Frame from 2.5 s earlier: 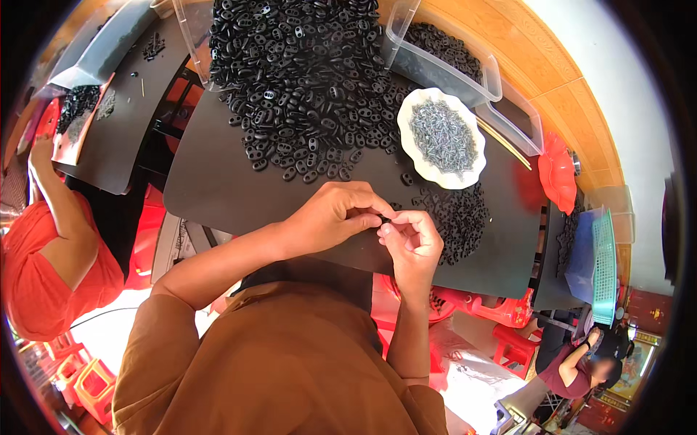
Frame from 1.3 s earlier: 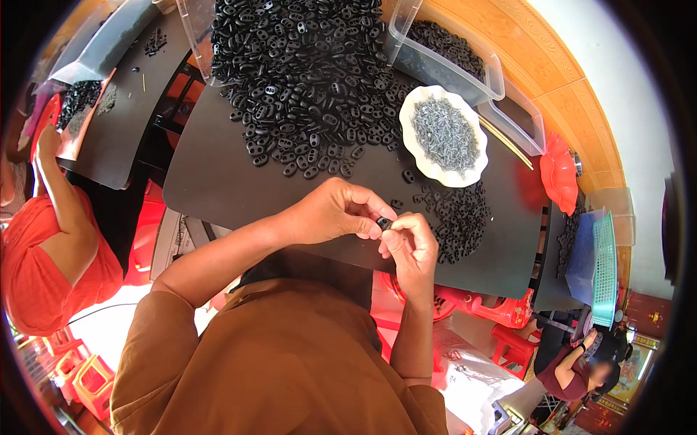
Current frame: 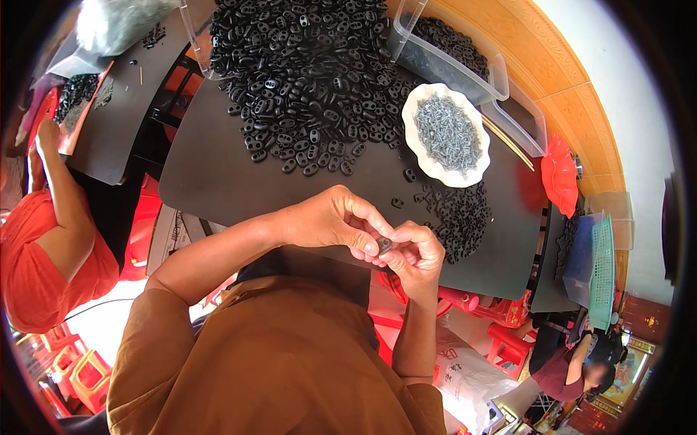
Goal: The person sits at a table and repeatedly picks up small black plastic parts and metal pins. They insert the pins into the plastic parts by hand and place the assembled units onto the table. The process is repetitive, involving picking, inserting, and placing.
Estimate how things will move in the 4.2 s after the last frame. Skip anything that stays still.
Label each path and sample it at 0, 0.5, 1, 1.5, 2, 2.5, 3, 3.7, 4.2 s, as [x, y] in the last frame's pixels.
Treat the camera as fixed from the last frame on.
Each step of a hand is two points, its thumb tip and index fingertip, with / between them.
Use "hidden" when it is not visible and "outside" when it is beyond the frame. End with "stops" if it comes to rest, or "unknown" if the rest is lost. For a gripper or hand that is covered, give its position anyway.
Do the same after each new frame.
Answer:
black oval plastic cord lock: [383, 245] [382, 243] [385, 237] [488, 40] hidden hidden hidden hidden hidden
small black plastic insert: hidden hidden hidden hidden hidden hidden hidden [439, 207] [428, 216]
left hand: [378, 250]/[391, 242] [375, 248]/[388, 239] [379, 244]/[391, 236] [483, 40]/[491, 19] [407, 132]/[406, 125] [426, 155]/[427, 152] [423, 143]/[427, 147] [423, 144]/[422, 145] [429, 144]/[425, 143]
right hand: [381, 252]/[389, 237] [377, 250]/[388, 235] [376, 245]/[388, 228] [409, 223]/[414, 223] [416, 197]/[419, 195] [425, 205]/[432, 199] [418, 207]/[423, 194] [435, 211]/[443, 210] [425, 219]/[434, 216]

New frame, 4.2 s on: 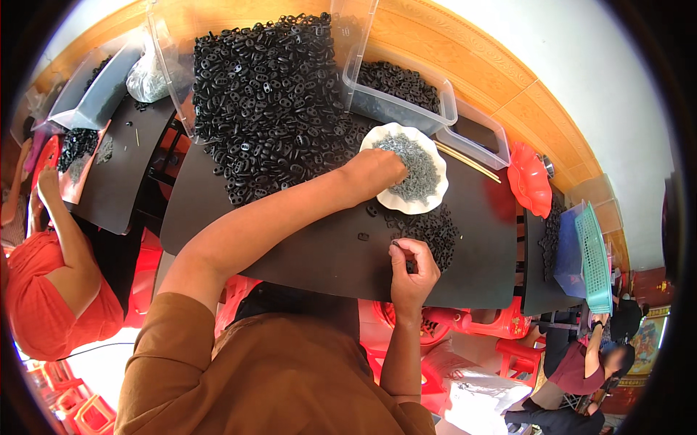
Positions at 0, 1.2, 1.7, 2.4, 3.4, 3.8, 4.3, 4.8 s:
small black plastic insert: [394, 244] [369, 235] [398, 233] [376, 241] [359, 244] [358, 244] [355, 248] [351, 251]
tiny metal pin: hidden [368, 232] [397, 231] hidden hidden hidden hidden hidden
tiny metal pin: hidden hidden hidden [376, 236] [354, 242] [353, 244] [352, 246] [349, 249]
left hand: [390, 180]/[387, 180] [362, 235]/[362, 232] [389, 179]/[390, 177] [372, 239]/[377, 233] [348, 243]/[351, 240] [347, 244]/[350, 242] [348, 247]/[350, 245] [345, 252]/[350, 241]
right hand: [393, 247]/[399, 243] [371, 237]/[371, 231] [402, 235]/[402, 231] [378, 242]/[377, 237] [361, 247]/[362, 240] [358, 248]/[360, 240] [357, 251]/[357, 244] [354, 254]/[354, 250]

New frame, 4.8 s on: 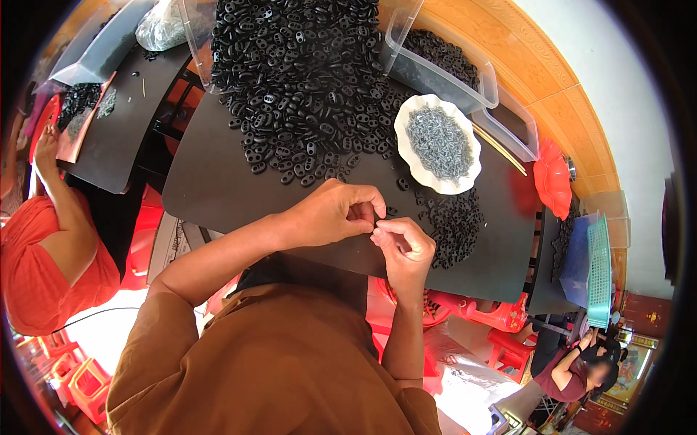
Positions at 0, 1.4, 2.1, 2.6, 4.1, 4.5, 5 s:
small black plastic insert: [376, 226] [398, 234] [421, 237] [405, 228] [379, 219] stops
tiny metal pin: hidden [395, 232] [420, 234] [401, 225] hidden hidden hidden
left hand: [369, 227]/[376, 215] [383, 223]/[380, 221] [385, 200]/[399, 191] [362, 201]/[369, 194] [366, 213]/[373, 204] stops
right hand: [378, 229]/[379, 225] [402, 236]/[405, 231] [425, 239]/[428, 236] [406, 230]/[408, 228] [384, 222]/[386, 218] [383, 223]/[385, 219] [375, 222]/[378, 217]

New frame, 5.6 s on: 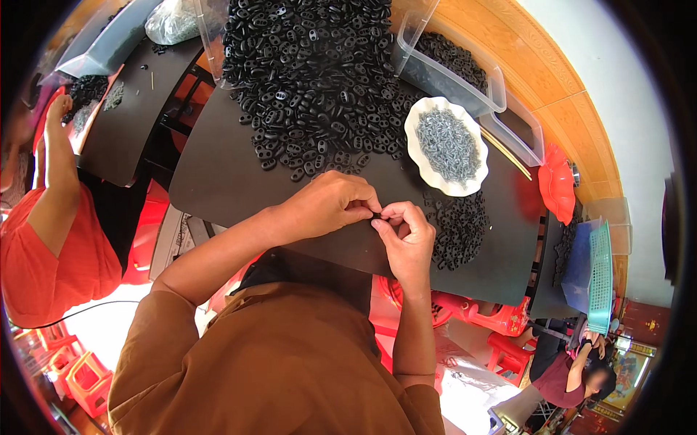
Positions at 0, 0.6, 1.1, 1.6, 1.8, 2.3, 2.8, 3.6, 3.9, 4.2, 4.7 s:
left hand: [368, 214]/[374, 208] [369, 209]/[375, 202] [369, 209]/[374, 200] [368, 212]/[372, 209] [368, 215]/[373, 212] [368, 219]/[374, 216] [366, 222]/[371, 218] [375, 210]/[377, 207] [374, 201]/[377, 201] [370, 207]/[376, 204] [366, 210]/[376, 197]
right hand: [375, 221]/[383, 213] [376, 218]/[385, 210] [378, 216]/[385, 207] [379, 218]/[384, 215] [380, 219]/[384, 218] [380, 221]/[388, 216] [379, 223]/[385, 222] [386, 217]/[389, 211] [388, 208]/[387, 203] [377, 219]/[381, 207] [481, 94]/[482, 87]

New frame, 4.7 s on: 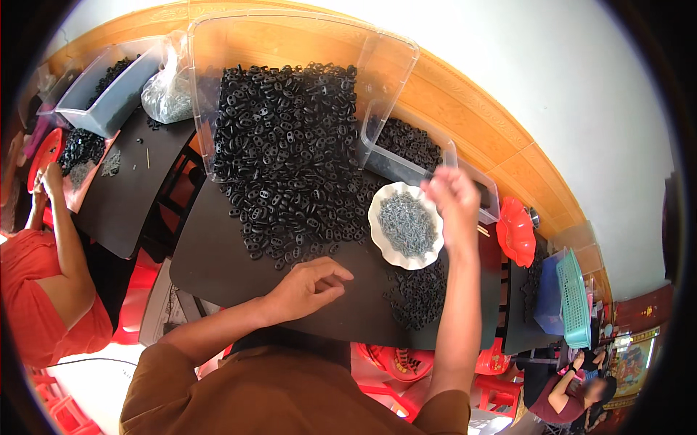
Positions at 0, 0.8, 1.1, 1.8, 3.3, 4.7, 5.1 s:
left hand: [340, 290]/[348, 278] [353, 226]/[353, 221] [357, 246]/[362, 240] [345, 276]/[348, 272] [392, 238]/[388, 236] [393, 244]/[404, 240] [405, 237]/[406, 233]
right hand: [433, 180]/[434, 172] [392, 280]/[398, 272] [388, 279]/[395, 270] [355, 298]/[358, 286] [374, 278]/[380, 269] [407, 242]/[406, 242] [408, 242]/[410, 241]

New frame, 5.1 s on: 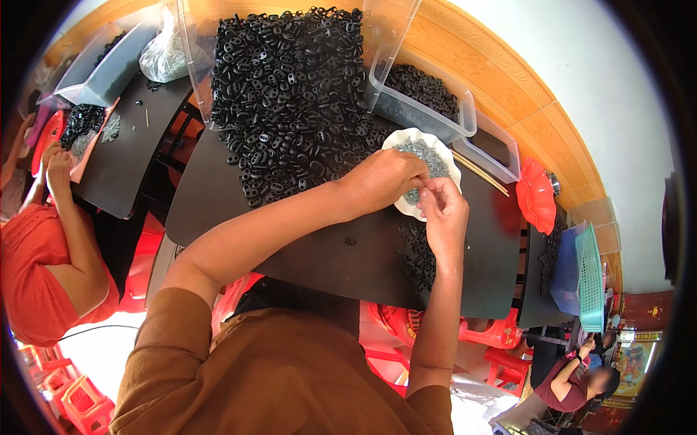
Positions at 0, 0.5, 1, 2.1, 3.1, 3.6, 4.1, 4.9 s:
tiny metal pin: hidden hidden hidden hidden [349, 216] [363, 238] [363, 239] [362, 245]
left hand: [418, 184]/[420, 180] [416, 186]/[416, 182] [414, 191]/[412, 188] [424, 157]/[419, 166] [345, 219]/[347, 214] [358, 238]/[361, 238] [358, 241]/[361, 238] [356, 244]/[356, 246]
right hand: [422, 191]/[423, 190] [425, 185]/[425, 185] [423, 189]/[424, 189] [435, 185]/[432, 193] [364, 239]/[365, 236] [369, 250]/[374, 246] [372, 244]/[375, 237] [369, 247]/[372, 243]

